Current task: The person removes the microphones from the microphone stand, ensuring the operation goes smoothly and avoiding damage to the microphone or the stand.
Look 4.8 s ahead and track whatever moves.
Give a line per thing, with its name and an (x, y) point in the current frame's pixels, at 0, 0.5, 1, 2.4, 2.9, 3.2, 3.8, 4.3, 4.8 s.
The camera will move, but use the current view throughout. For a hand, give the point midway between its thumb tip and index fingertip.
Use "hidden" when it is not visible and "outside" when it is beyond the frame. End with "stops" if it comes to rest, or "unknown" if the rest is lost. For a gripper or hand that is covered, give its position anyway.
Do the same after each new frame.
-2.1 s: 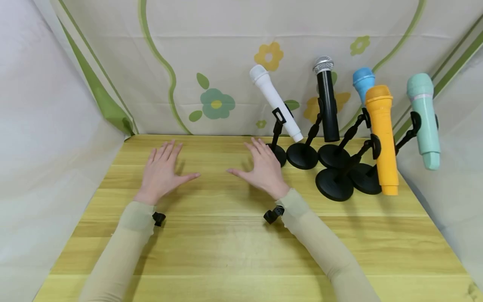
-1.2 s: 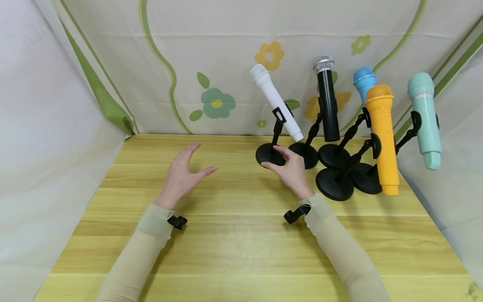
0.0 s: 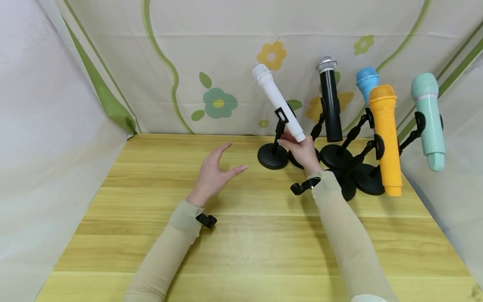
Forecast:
white microphone: (278, 102) (278, 102) (277, 103) (258, 146) stops
black microphone stand: (276, 139) (277, 139) (275, 145) (256, 185) stops
left hand: (238, 154) (241, 150) (244, 145) (253, 132) (258, 135) (259, 135) (258, 135) (259, 133) (260, 131)
right hand: (282, 134) (280, 135) (277, 140) (262, 182) (261, 183) (260, 178) stops

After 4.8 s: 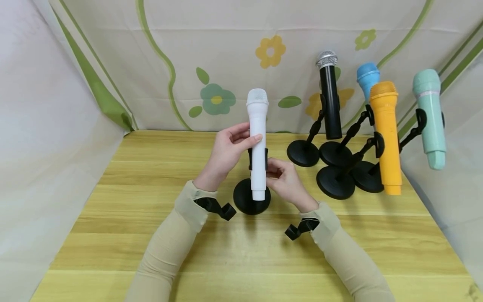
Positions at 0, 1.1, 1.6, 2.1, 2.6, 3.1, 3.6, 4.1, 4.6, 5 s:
white microphone: (258, 144) (257, 127) (257, 122) (257, 122) (257, 123) (257, 123) (257, 122) (257, 122) (258, 120) (258, 116)
left hand: (258, 129) (257, 112) (257, 108) (256, 115) (255, 126) (256, 128) (256, 127) (257, 127) (258, 124) (258, 121)

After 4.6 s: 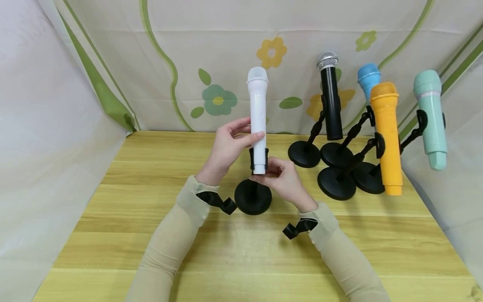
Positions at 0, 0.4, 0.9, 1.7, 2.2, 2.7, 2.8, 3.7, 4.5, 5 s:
white microphone: (259, 120) (259, 116) (259, 109) (246, 87) (232, 88) (219, 96) (218, 98) (214, 125) (208, 139) (199, 145)
left hand: (259, 125) (260, 121) (258, 114) (248, 99) (234, 102) (220, 107) (219, 109) (214, 133) (207, 146) (197, 151)

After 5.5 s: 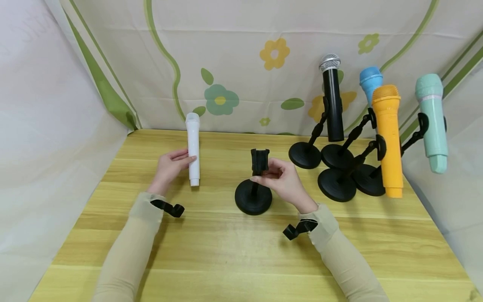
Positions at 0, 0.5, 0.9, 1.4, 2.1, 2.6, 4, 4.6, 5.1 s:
white microphone: (193, 149) (186, 153) (184, 157) (180, 162) (179, 164) (179, 165) (166, 162) (150, 163) (149, 164)
left hand: (190, 154) (183, 155) (179, 159) (176, 163) (175, 165) (175, 165) (160, 162) (143, 163) (142, 165)

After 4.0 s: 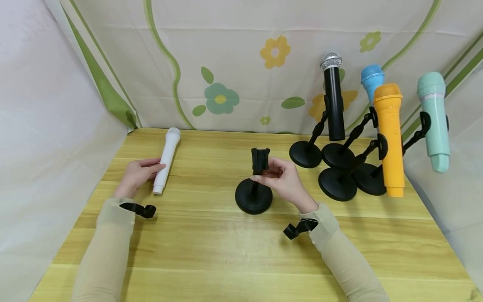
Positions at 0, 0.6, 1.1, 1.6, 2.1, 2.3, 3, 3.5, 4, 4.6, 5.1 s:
white microphone: (166, 161) (150, 162) (149, 163) (154, 163) stops
left hand: (160, 161) (143, 162) (142, 164) (145, 165) (146, 165) (144, 161) (167, 145) (194, 155) (217, 164) (237, 176) (239, 179)

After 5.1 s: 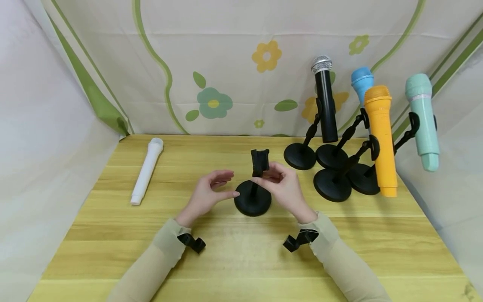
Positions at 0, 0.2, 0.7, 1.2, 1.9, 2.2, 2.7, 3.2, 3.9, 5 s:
black microphone stand: (255, 185) (260, 175) (263, 146) (254, 135) (250, 133) stops
right hand: (256, 175) (261, 166) (262, 135) (253, 123) (252, 119) (268, 130) (287, 145) (304, 150) (312, 136) (309, 133)

